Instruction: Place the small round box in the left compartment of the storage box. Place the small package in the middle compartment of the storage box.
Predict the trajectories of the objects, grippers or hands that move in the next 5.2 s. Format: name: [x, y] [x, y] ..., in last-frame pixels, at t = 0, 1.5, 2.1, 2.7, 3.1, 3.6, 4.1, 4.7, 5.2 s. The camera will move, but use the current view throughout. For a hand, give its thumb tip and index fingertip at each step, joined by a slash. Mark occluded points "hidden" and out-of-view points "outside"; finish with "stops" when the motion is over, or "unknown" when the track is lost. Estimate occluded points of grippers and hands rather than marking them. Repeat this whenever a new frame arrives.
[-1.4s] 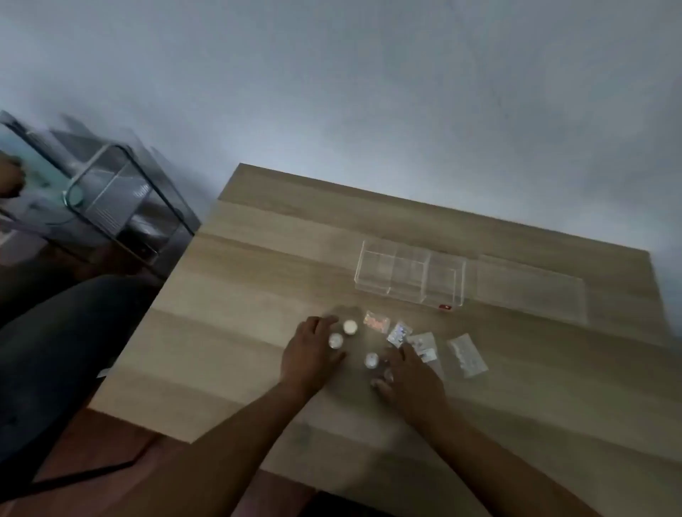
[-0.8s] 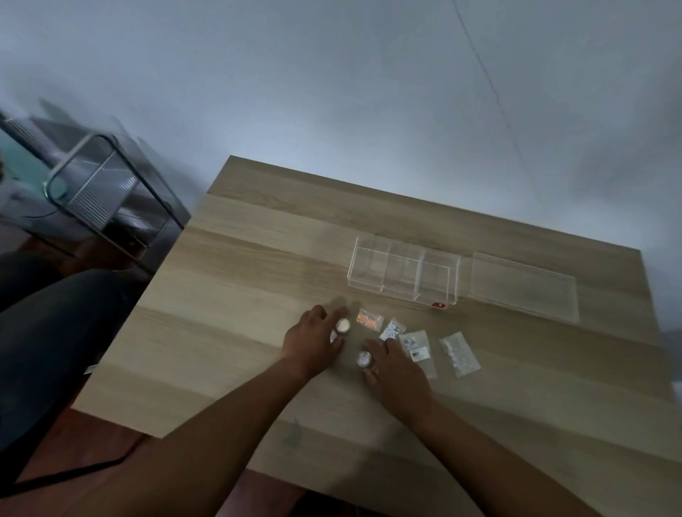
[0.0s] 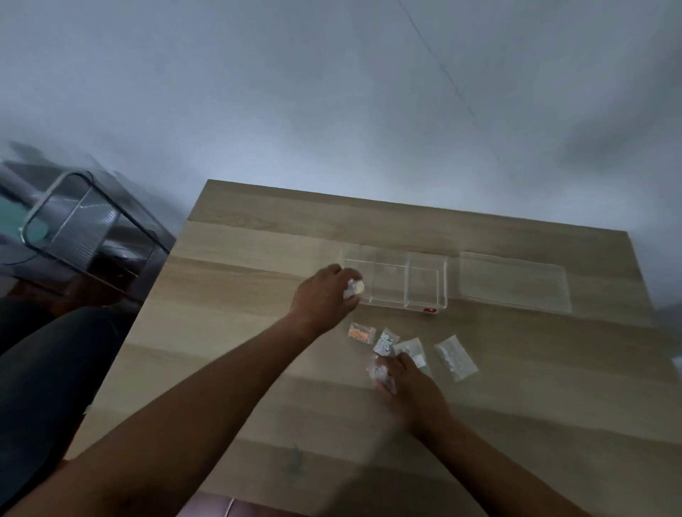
small round box with cream lid: [357, 287] hidden hidden hidden hidden [367, 271] stops
small round white box: [348, 290] hidden hidden hidden [352, 273] stops
small round white box: [375, 371] [355, 265] [348, 276] [346, 288] stops
small round white box: [384, 375] hidden hidden hidden [364, 293] stops
small orange packet: [361, 333] [361, 333] [361, 333] [361, 333] [361, 333] [364, 332] [350, 342] [346, 347] [340, 356]
small dark-patterned silver packet: [386, 341] [386, 341] [386, 341] [386, 341] [386, 341] [386, 343] [386, 342] [376, 365] [377, 372]
small shiny silver packet: hidden [383, 367] [383, 367] [383, 367] [383, 367] [383, 367] [383, 367] [380, 377] [382, 381]
left hand: [358, 293]/[358, 275] [335, 283]/[335, 273] [336, 283]/[337, 274] [336, 283]/[336, 275] [332, 276]/[333, 281] [358, 331]/[364, 314] [345, 338]/[347, 333] [338, 344]/[334, 349] [332, 352]/[336, 349]
right hand: [372, 382]/[374, 357] [351, 270]/[351, 257] [352, 274]/[351, 265] [347, 283]/[348, 273] [362, 277]/[359, 277] [390, 336]/[391, 332] [395, 339]/[389, 338] [381, 367]/[378, 355] [381, 370]/[381, 360]

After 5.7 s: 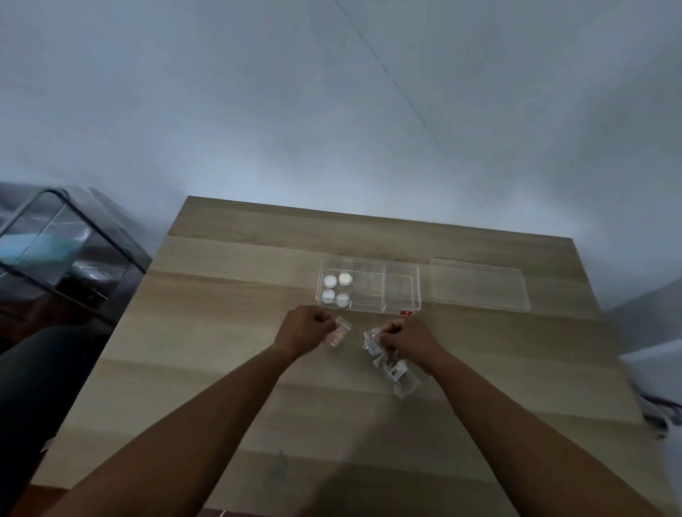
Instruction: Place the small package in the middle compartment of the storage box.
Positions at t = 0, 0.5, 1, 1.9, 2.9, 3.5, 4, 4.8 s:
small orange packet: [338, 332] [368, 284] [368, 294] [365, 299] stops
small dark-patterned silver packet: [373, 341] [402, 317] [405, 295] [365, 286] stops
small shiny silver packet: [375, 346] [400, 321] [404, 300] [367, 290] stops
clear bag with white label: [399, 374] [399, 374] [399, 374] [399, 374] [396, 372] [388, 370] [383, 343] [402, 292]
clear bag of white pieces: [430, 356] [430, 356] [430, 356] [430, 356] [431, 354] [427, 356] [430, 352] [453, 345]
left hand: [333, 321]/[328, 331] [363, 278]/[367, 279] [373, 274]/[368, 273] [317, 273]/[319, 259] [394, 359]/[375, 341] [393, 371]/[381, 354] [374, 337]/[376, 339] [400, 281]/[404, 274]
right hand: [381, 342]/[384, 342] [413, 317]/[412, 313] [413, 295]/[415, 290] [372, 278]/[365, 269] [437, 343]/[437, 348] [422, 362]/[433, 358] [438, 359]/[432, 354] [464, 350]/[460, 341]

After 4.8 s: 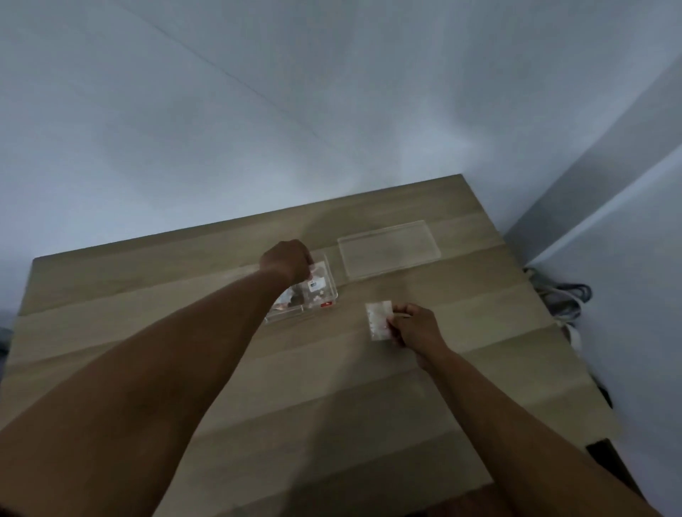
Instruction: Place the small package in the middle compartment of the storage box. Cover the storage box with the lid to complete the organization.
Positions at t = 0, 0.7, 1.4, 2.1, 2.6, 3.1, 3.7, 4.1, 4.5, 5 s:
clear bag of white pieces: [379, 320] [331, 264] [312, 283] stops
clear rectangular plastic lid: [388, 249] [388, 249] [388, 249] [388, 249] [390, 248] [386, 232] [281, 277] [275, 282] [280, 283] [281, 285]
left hand: [309, 275]/[312, 266] [274, 255]/[276, 244] [222, 306]/[221, 292] [336, 245]/[340, 232] [371, 265]/[345, 242] [339, 233]/[330, 219] [216, 295]/[218, 278] [211, 308]/[214, 287] [217, 306]/[216, 284] [218, 308]/[217, 284]
right hand: [391, 321]/[385, 313] [342, 261]/[340, 260] [317, 276]/[315, 270] [410, 240]/[407, 238] [421, 259]/[438, 242] [429, 241]/[428, 244] [329, 280]/[322, 267] [324, 286]/[320, 269] [328, 289]/[325, 271] [329, 289]/[328, 275]

